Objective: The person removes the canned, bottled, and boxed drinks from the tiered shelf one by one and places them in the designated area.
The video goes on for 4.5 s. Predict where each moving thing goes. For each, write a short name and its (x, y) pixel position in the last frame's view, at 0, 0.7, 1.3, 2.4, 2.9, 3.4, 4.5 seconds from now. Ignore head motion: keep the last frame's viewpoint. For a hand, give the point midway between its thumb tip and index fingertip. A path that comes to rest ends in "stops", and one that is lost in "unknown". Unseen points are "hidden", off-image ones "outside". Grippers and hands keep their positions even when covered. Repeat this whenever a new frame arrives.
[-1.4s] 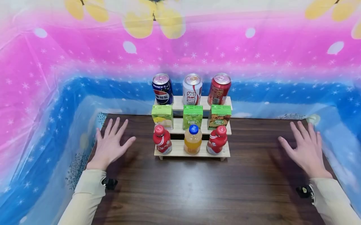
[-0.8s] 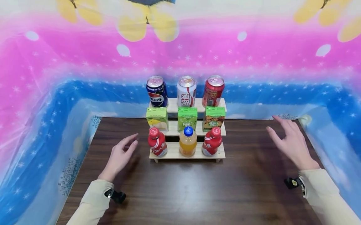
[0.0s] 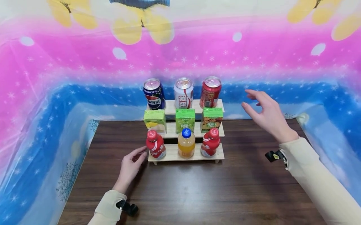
red drink can: (210, 93) (210, 93) (210, 93) (211, 92) (213, 93) (221, 91) (249, 94)
right hand: (236, 99) (218, 85) (208, 84) (208, 85) (208, 87) (217, 86) (245, 88)

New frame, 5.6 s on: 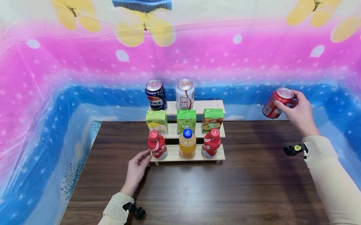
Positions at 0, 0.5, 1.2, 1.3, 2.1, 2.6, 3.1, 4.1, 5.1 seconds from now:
red drink can: (278, 103) (284, 108) (289, 110) (290, 111) (293, 118) (294, 119) (293, 121) (296, 122) (296, 122)
right hand: (274, 96) (280, 101) (286, 105) (287, 106) (291, 113) (290, 115) (289, 117) (294, 109) (265, 97)

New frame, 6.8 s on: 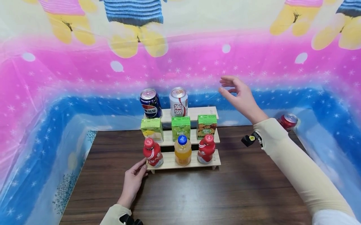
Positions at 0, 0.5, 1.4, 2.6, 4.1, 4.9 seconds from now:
white drink can: (179, 103) (179, 103) (179, 103) (181, 102) (183, 102) (189, 102)
right hand: (214, 85) (197, 87) (178, 98) (175, 94) (177, 97) (183, 96)

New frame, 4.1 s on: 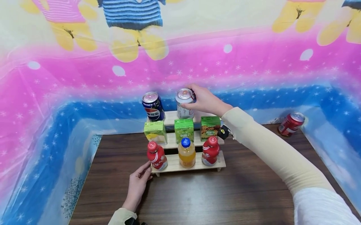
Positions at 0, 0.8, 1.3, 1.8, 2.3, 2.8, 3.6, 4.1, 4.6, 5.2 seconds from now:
white drink can: (185, 104) (191, 103) (192, 103) (193, 103) (207, 101) (226, 99) (254, 109) (263, 116) (266, 121) (267, 124)
right hand: (179, 98) (185, 97) (183, 98) (187, 97) (200, 95) (220, 94) (248, 103) (257, 110) (260, 115) (260, 119)

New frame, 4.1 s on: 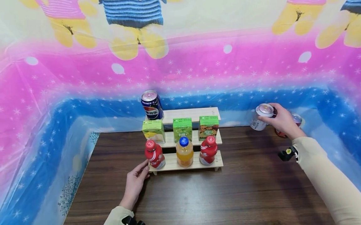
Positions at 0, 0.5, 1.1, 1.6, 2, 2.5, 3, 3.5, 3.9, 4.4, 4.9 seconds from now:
white drink can: (261, 117) (264, 121) (265, 125) (268, 126) stops
right hand: (256, 110) (258, 116) (258, 120) (261, 121) (264, 120) (266, 117) (259, 108) (244, 101) (228, 95) (210, 89) (190, 86)

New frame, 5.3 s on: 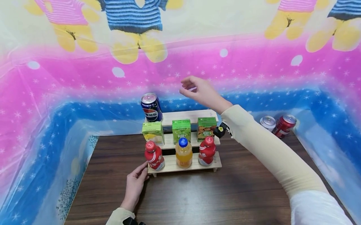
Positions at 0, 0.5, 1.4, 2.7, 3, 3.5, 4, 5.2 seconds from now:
dark blue Pepsi can: (152, 108) (152, 108) (152, 108) (155, 106) (161, 103) (177, 97) (204, 94) (237, 118)
right hand: (177, 89) (161, 93) (147, 103) (149, 102) (154, 98) (171, 92) (198, 89) (231, 113)

